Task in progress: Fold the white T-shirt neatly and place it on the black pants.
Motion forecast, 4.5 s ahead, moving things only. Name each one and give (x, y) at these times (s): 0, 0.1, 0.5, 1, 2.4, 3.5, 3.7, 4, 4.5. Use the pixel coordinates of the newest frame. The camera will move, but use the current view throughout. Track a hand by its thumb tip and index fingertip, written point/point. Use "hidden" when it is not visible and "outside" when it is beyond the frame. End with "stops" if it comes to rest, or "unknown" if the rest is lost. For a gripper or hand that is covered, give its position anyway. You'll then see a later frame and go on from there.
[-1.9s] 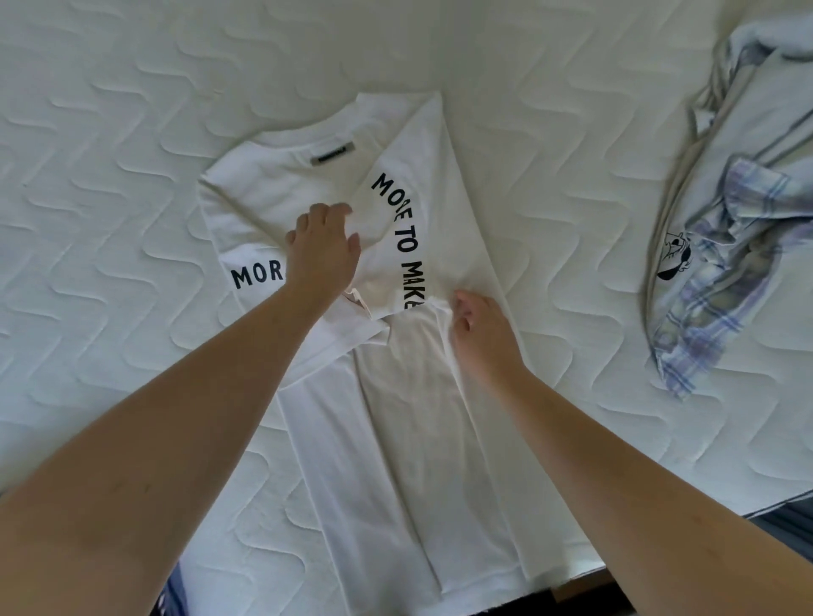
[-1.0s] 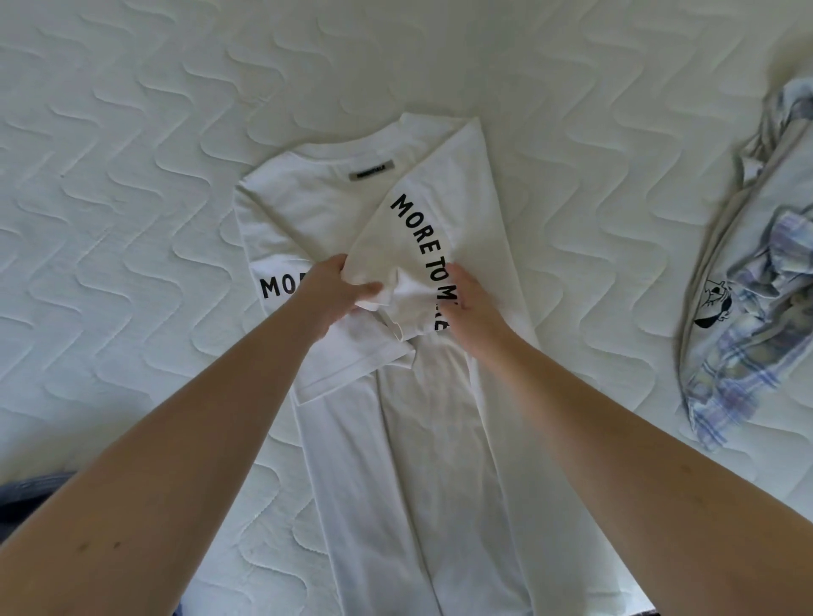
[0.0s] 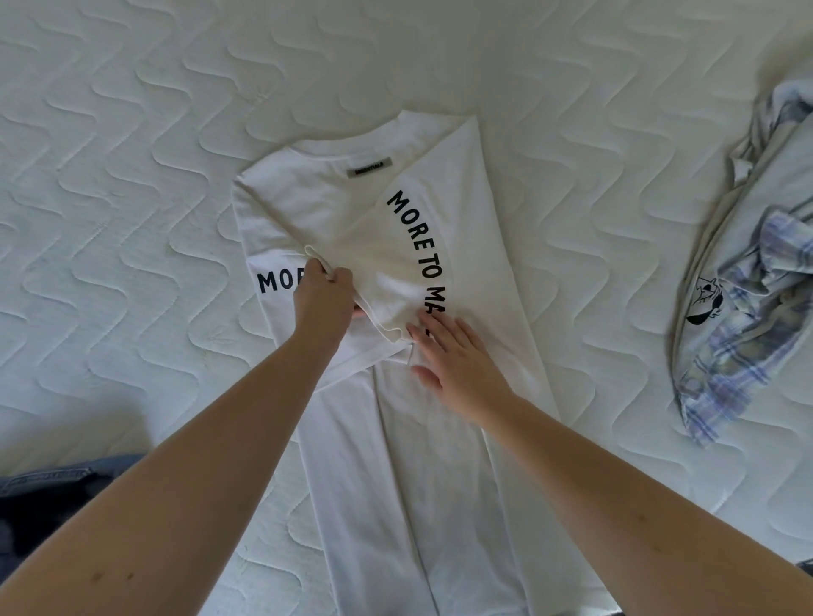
white T-shirt with black lettering: (409, 366) (409, 366) (408, 367) (410, 372) (412, 331) (412, 340) (412, 344) (417, 353) (432, 367)
left hand: (338, 271)/(342, 273) (337, 281)/(338, 282) (376, 304)/(357, 276) (351, 267)/(336, 267) (478, 139)/(460, 134) (372, 242)/(348, 242) (372, 231)/(356, 226) (412, 245)/(415, 228) (502, 279)/(500, 275)
right hand: (418, 361)/(415, 326) (422, 365)/(414, 325) (419, 338)/(417, 335) (436, 349)/(441, 311) (457, 244)/(456, 209) (444, 285)/(439, 261) (464, 294)/(459, 280) (468, 330)/(448, 304) (533, 288)/(503, 295)

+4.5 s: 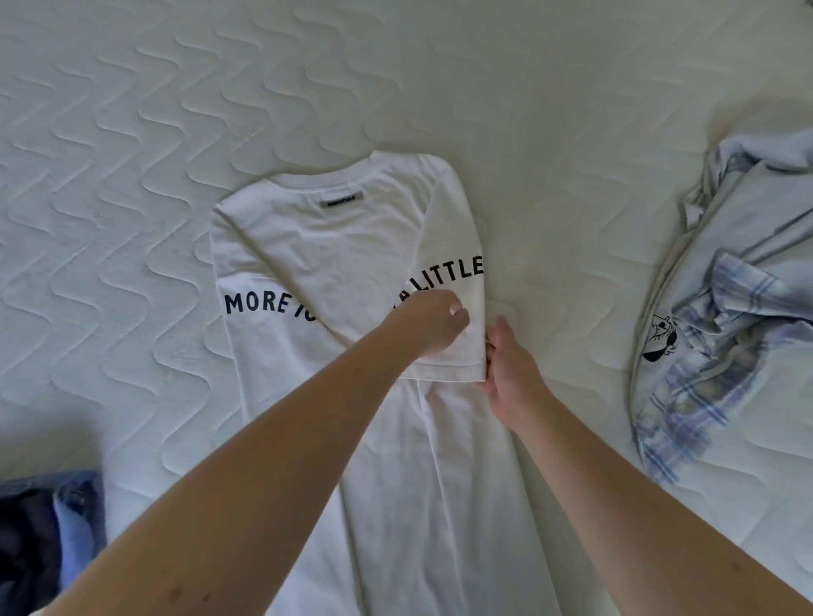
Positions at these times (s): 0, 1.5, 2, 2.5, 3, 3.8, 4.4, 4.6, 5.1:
white T-shirt with black lettering: (387, 394) (383, 363) (378, 360) (379, 356) (383, 362) (383, 373) (379, 374) (382, 371) (383, 384)
left hand: (457, 308)/(459, 305) (451, 212)/(460, 212) (418, 185)/(425, 182) (423, 179)/(435, 171) (436, 168)/(435, 171) (443, 242)/(450, 242) (457, 257)/(456, 229) (454, 257)/(457, 216) (404, 264)/(403, 279)
right hand: (488, 318)/(460, 324) (453, 325)/(445, 316) (452, 335)/(443, 340) (459, 338)/(449, 350) (461, 364)/(461, 396) (458, 359)/(445, 369) (464, 363)/(453, 398) stops

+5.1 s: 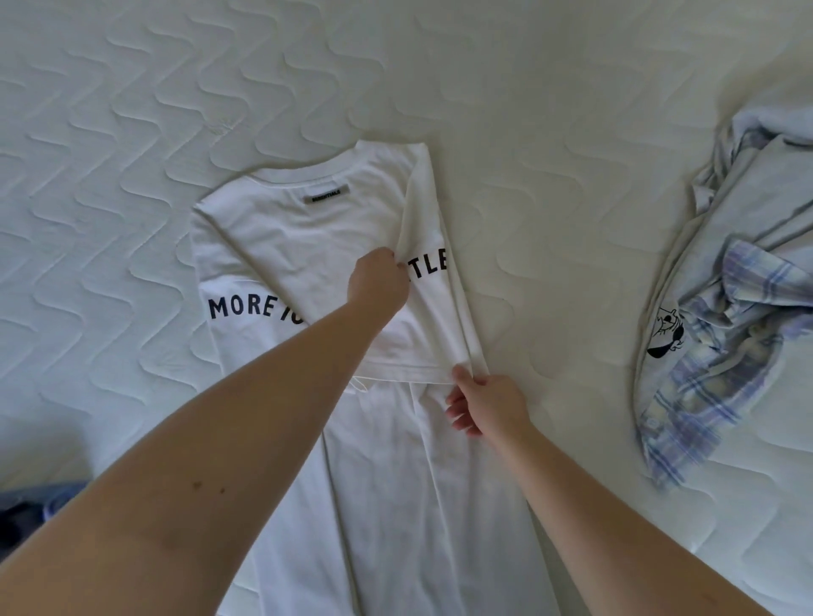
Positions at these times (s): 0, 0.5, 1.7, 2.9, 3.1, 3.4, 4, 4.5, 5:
white T-shirt with black lettering: (375, 387) (377, 399) (367, 407) (376, 365) (373, 364) (365, 354) (360, 375) (363, 384) (363, 395)
left hand: (393, 261)/(393, 278) (402, 315)/(379, 312) (402, 326)/(403, 285) (439, 148)/(418, 142) (429, 147)/(426, 144) (412, 157)/(421, 139) (394, 315)/(379, 277) (393, 317)/(377, 279) (305, 395)/(283, 352)
right hand: (455, 365)/(450, 403) (468, 362)/(460, 392) (431, 349)/(442, 306) (428, 321)/(435, 282) (428, 321)/(435, 282) (435, 292)/(438, 255) (403, 251)/(410, 217) (409, 253)/(410, 215) (453, 361)/(484, 338)

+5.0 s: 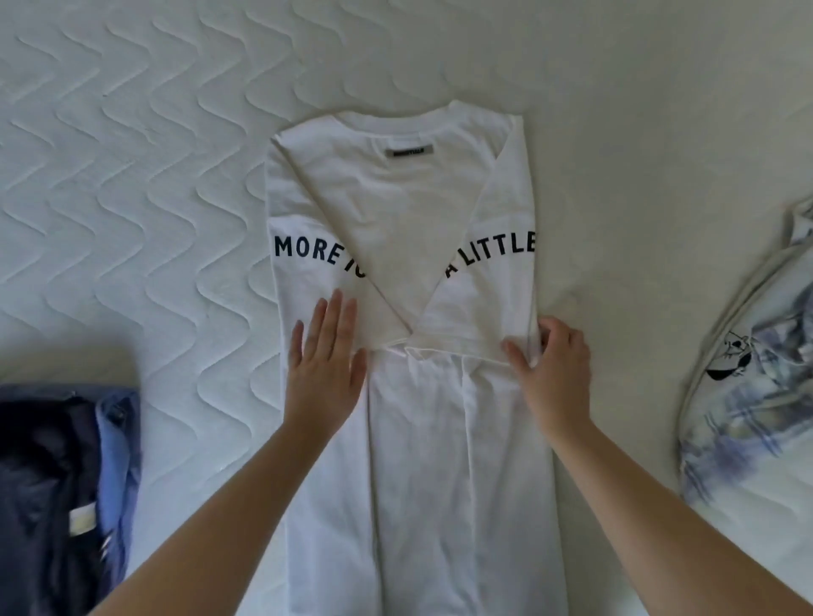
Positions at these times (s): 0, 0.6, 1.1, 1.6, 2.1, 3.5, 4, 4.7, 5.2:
white T-shirt with black lettering: (413, 362) (413, 367) (414, 381) (413, 412) (414, 421) (398, 493) outside (413, 544) (389, 417)
left hand: (358, 351)/(343, 304) (364, 557)/(361, 510) (332, 602)/(288, 564) outside outside outside outside outside (280, 353)/(323, 341)
right hand: (507, 347)/(541, 330) (510, 499)/(539, 494) (510, 607)/(536, 591) outside outside/(513, 615) outside outside outside (488, 334)/(479, 322)

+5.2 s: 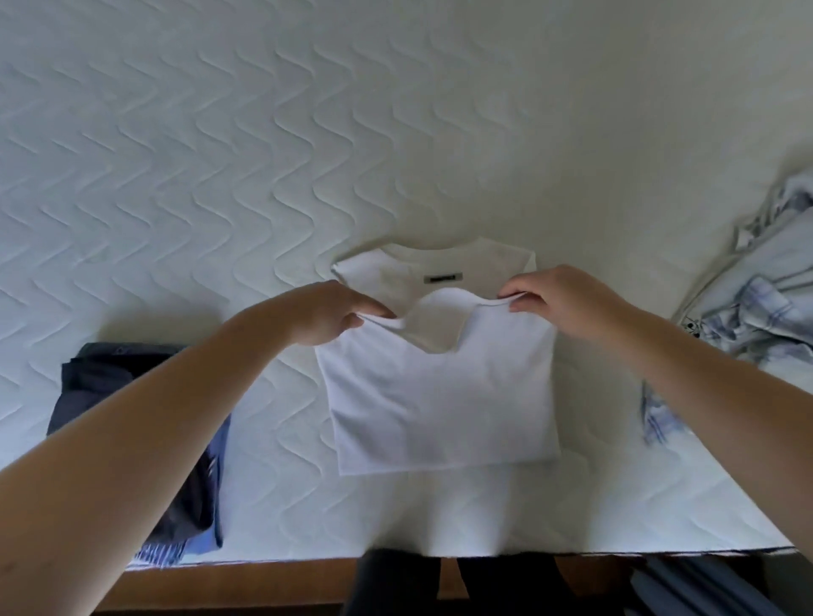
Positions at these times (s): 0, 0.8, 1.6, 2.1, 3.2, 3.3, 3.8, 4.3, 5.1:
white T-shirt with black lettering: (438, 362) (440, 345) (443, 343) (447, 266) (448, 282) stops
left hand: (361, 316)/(391, 309) (364, 254)/(361, 248) (354, 270)/(348, 259) (333, 209)/(328, 198) (359, 406)/(368, 366) (361, 392)/(363, 363) (354, 339)/(344, 340) (352, 351)/(346, 350) (365, 344)/(352, 341)
right hand: (509, 306)/(502, 298) (503, 246)/(507, 241) (504, 263)/(517, 249) (555, 207)/(559, 185) (548, 397)/(533, 375) (550, 384)/(540, 367) (543, 341)/(541, 347) (546, 344)/(546, 350) (527, 337)/(547, 342)

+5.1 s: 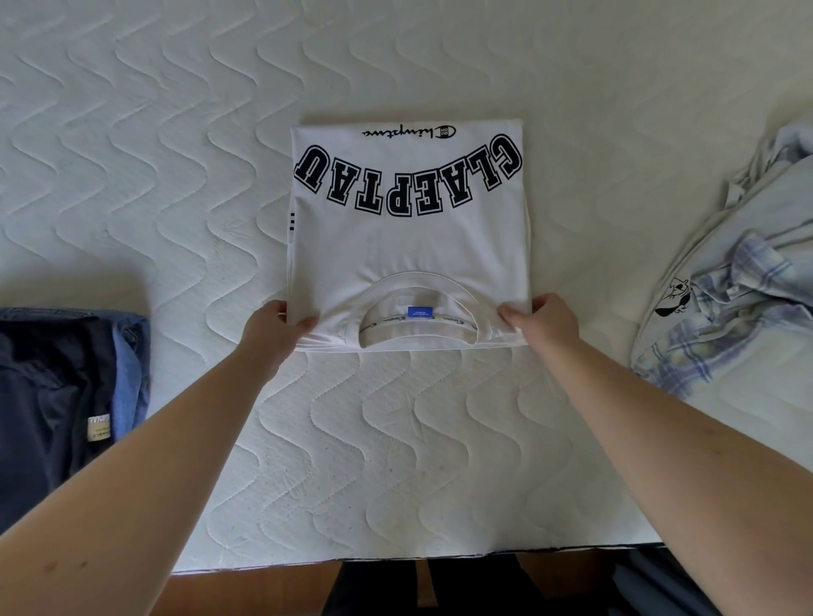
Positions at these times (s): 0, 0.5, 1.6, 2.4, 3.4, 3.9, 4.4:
white T-shirt with black lettering: (409, 236) (411, 239) (377, 507) hidden hidden hidden hidden
left hand: (315, 312)/(300, 310) (316, 312)/(309, 314) outside/(50, 458) unknown
right hand: (502, 303)/(525, 310) (512, 301)/(518, 318) (731, 429)/(674, 400) unknown

